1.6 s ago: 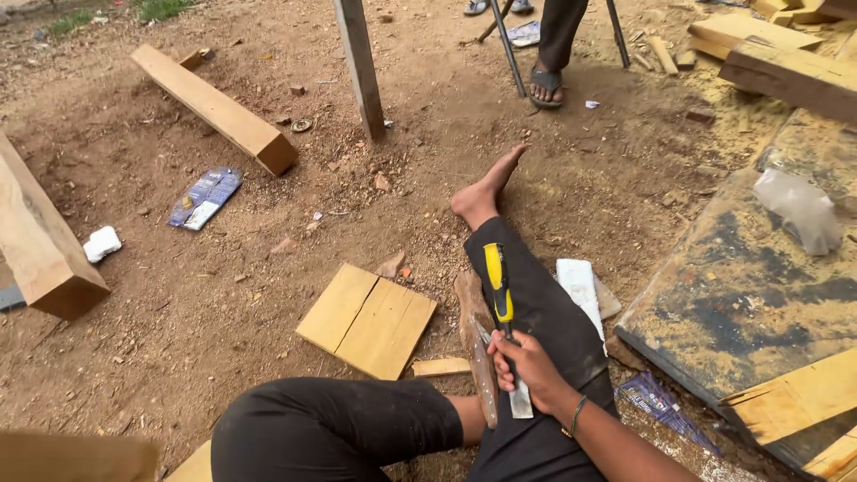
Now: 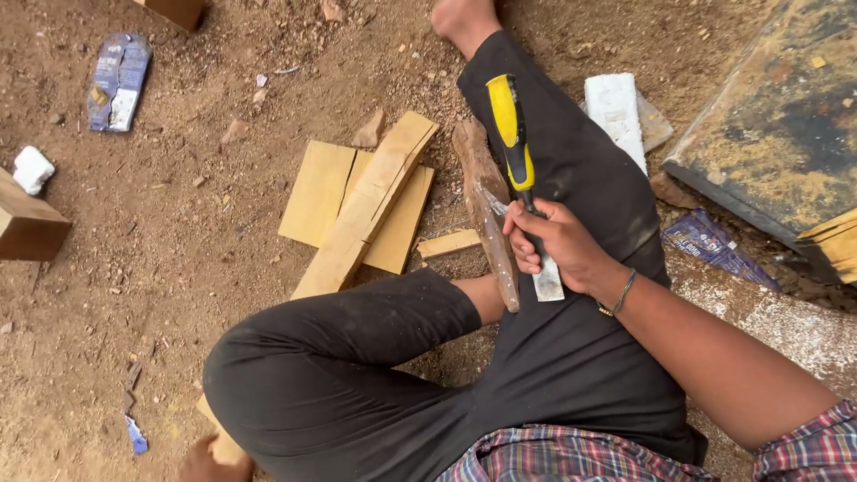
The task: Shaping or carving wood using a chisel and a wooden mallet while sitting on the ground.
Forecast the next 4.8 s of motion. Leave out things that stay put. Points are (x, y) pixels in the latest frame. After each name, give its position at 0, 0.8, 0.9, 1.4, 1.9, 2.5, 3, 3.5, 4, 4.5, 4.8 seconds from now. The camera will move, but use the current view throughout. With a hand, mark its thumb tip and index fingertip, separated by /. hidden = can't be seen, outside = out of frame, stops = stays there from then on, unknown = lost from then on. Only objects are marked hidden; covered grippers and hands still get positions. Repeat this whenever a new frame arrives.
chisel with yellow and black handle: (522, 181) (482, 192) (444, 185) (282, 138) (315, 161) (343, 234) (324, 219) (274, 158) (312, 143) (296, 175) (283, 166)
club-shaped wooden mallet: (487, 214) (487, 214) (487, 214) (487, 214) (483, 210) (469, 205) (449, 222) (446, 210) stops
long wooden plank: hidden (342, 275) (278, 277) stops
right hand: (512, 210)/(513, 231) (500, 203)/(488, 241) (465, 198)/(460, 224) (378, 204)/(384, 176) (459, 212)/(502, 182) (457, 184)/(460, 190) (431, 216)/(446, 195) (432, 207)/(441, 193) stops

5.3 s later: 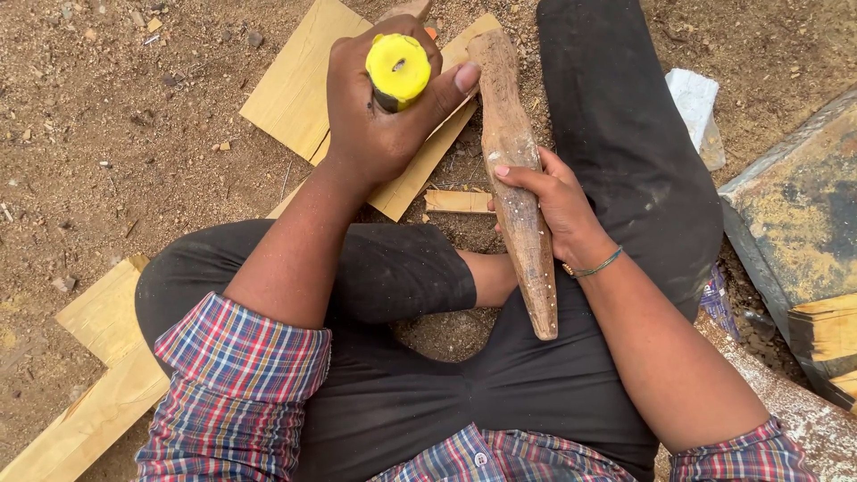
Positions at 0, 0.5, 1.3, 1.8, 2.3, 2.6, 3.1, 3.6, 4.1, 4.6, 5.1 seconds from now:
chisel with yellow and black handle: (396, 78) (387, 72) (449, 68) (456, 61) (459, 68) (455, 72) (473, 67) (440, 78) (434, 77) (420, 94) (471, 86)
club-shaped wooden mallet: (516, 185) (516, 186) (702, 128) (723, 119) outside (814, 94) outside (852, 138) (562, 129) (554, 127) (648, 102)
left hand: (473, 72)/(430, 87) (463, 68)/(425, 88) (497, 80)/(475, 67) (492, 81)/(474, 64) (490, 92)/(470, 76) (488, 90)/(465, 76) (502, 87)/(485, 70) (480, 90)/(461, 77) (475, 89)/(456, 74) (472, 94)/(447, 41) (512, 125)/(490, 101)
right hand: (501, 167)/(504, 151) (502, 169)/(504, 153) (732, 208)/(661, 119) (674, 226)/(712, 114) (748, 261)/(823, 176) (701, 275)/outside (763, 264)/(803, 215) (662, 284)/(736, 167) (604, 275)/(678, 104) (576, 264)/(624, 86) (614, 188)/(642, 100)

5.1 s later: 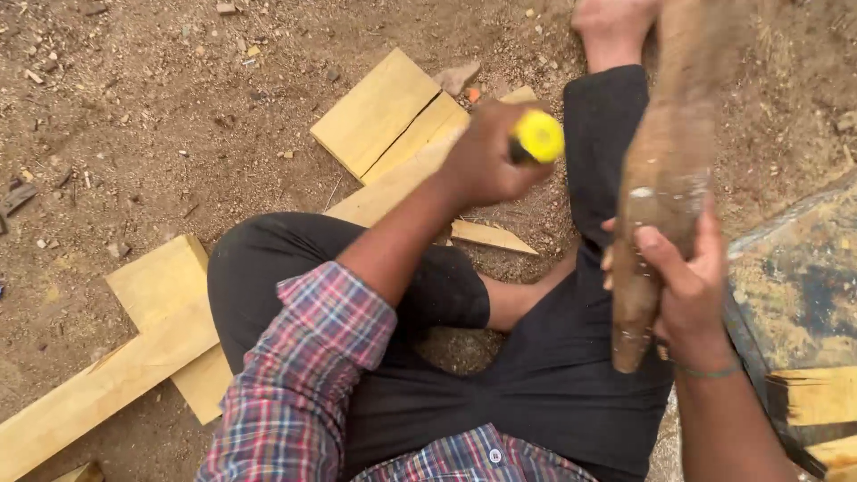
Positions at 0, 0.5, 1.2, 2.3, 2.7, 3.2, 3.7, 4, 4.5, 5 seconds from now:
chisel with yellow and black handle: (534, 141) (472, 121) (470, 120) (493, 85) (482, 118) (501, 91) (495, 121) (487, 114) (496, 128) (476, 147)
club-shaped wooden mallet: (667, 174) (581, 219) (579, 219) (595, 209) (598, 199) (624, 183) (653, 143) (822, 176) (800, 201) (584, 189)
left hand: (562, 174)/(547, 153) (514, 137)/(487, 135) (510, 135)/(485, 133) (522, 110)/(501, 103) (516, 133)/(491, 130) (525, 116)/(502, 104) (522, 141)/(509, 123) (513, 133)/(500, 109) (519, 146)/(505, 116) (521, 148)/(510, 108)
right hand: (636, 235)/(660, 175) (577, 229)/(579, 196) (574, 230)/(581, 194) (584, 241)/(612, 185) (584, 247)/(624, 180) (604, 245)/(636, 186) (674, 264)/(712, 174) (708, 289)/(759, 198) (678, 276)/(720, 204) (604, 294)/(650, 207)

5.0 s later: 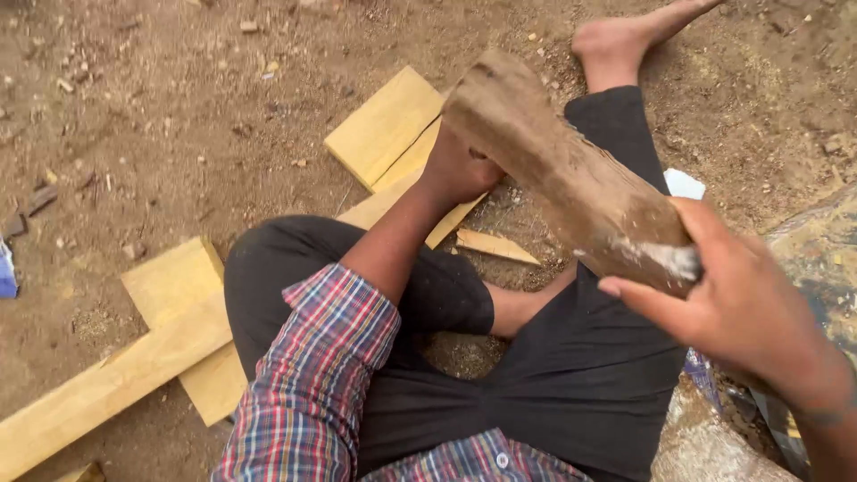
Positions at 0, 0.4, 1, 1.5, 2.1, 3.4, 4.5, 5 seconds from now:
chisel with yellow and black handle: (479, 150) (559, 194) (498, 116) (521, 118) (519, 120) (521, 119) (523, 185) (345, 132)
club-shaped wooden mallet: (583, 187) (687, 154) (578, 184) (684, 137) (727, 176) (644, 143) (626, 168) (566, 288)
left hand: (522, 150)/(512, 114) (563, 201)/(559, 178) (534, 120)/(512, 122) (538, 131)/(524, 124) (544, 138)/(533, 111) (538, 149)/(524, 136) (537, 197)/(529, 179) (356, 152)/(345, 133)
right hand: (603, 287)/(645, 205) (652, 210)/(668, 174) (571, 200)/(568, 199) (639, 195)/(693, 149) (669, 261)/(702, 214) (621, 238)/(660, 190) (611, 195)/(618, 189) (570, 287)/(556, 283)

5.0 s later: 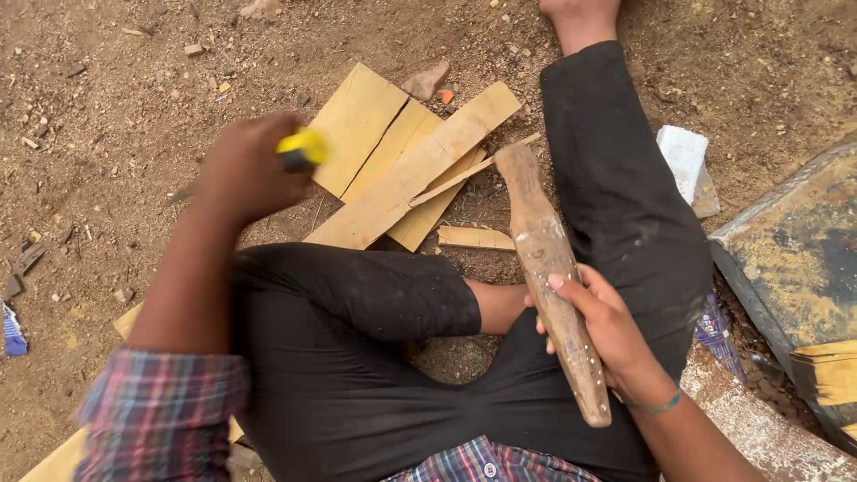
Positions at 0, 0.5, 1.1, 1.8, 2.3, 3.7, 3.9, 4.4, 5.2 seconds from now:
chisel with yellow and black handle: (297, 151) (186, 362) (141, 342) (138, 385) (124, 388) (145, 412) (146, 422) (152, 419) (146, 427)
club-shaped wooden mallet: (552, 278) (532, 253) (518, 244) stops
long wooden plank: (348, 230) (340, 226) (330, 221) (338, 224) (334, 228) (372, 236) (373, 243) stops
left hand: (312, 169)/(297, 152) (226, 379)/(184, 337) (181, 372)/(162, 368) (189, 367)/(178, 344) (186, 371)/(179, 347) (198, 403)/(193, 376) (197, 400)/(190, 373) (195, 404)/(187, 379) (193, 410)/(184, 386)
right hand: (555, 278)/(544, 272) (523, 268)/(528, 261) (463, 241)/(469, 198) (501, 243)/(557, 194) (490, 237)/(555, 202) (398, 127)/(418, 69) (407, 159)/(415, 111) (470, 180)/(455, 156) (414, 82)/outside

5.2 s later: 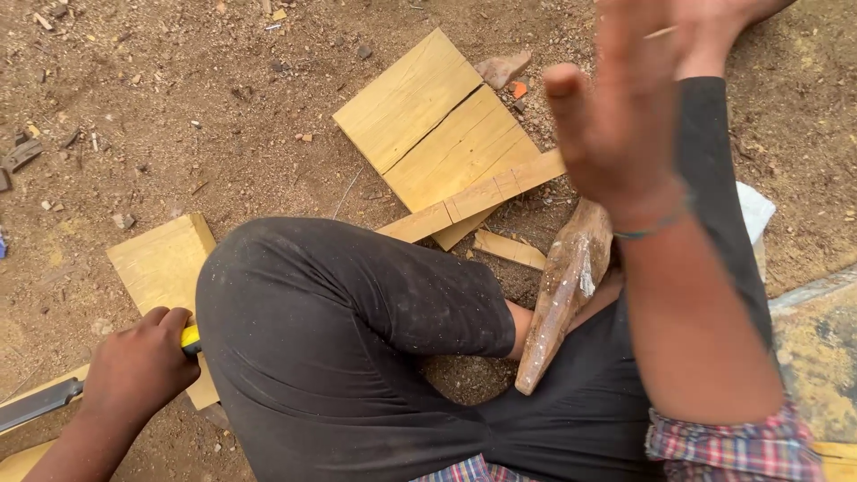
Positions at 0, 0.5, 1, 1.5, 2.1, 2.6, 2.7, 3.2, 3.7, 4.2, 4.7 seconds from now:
chisel with yellow and black handle: (134, 364) (140, 358) (142, 357) (144, 356) (144, 343) (114, 286) (95, 247) (500, 161) (643, 140) (639, 116) (685, 138)
club-shaped wooden mallet: (572, 270) (572, 270) (572, 270) (572, 270) (572, 270) (572, 270) (572, 270) (572, 270) (583, 267) (711, 245) (691, 241)
long wooden plank: (408, 228) (412, 221) (416, 225) (421, 225) (424, 223) (171, 366) stops
pointed wooden offcut strip: hidden hidden hidden hidden hidden (572, 177) (570, 170) (667, 39) stops
left hand: (186, 356)/(180, 328) (197, 348)/(187, 321) (200, 349)/(190, 314) (198, 349)/(188, 316) (200, 334)/(193, 303) (172, 305)/(136, 272) (163, 260)/(113, 236) (636, 182)/(555, 118) (684, 193)/(672, 98) (655, 163)/(641, 87) (725, 181)/(729, 119)
right hand: (557, 80)/outside (514, 207)/(521, 152) (554, 181)/(553, 162) (562, 177)/(561, 164) unknown

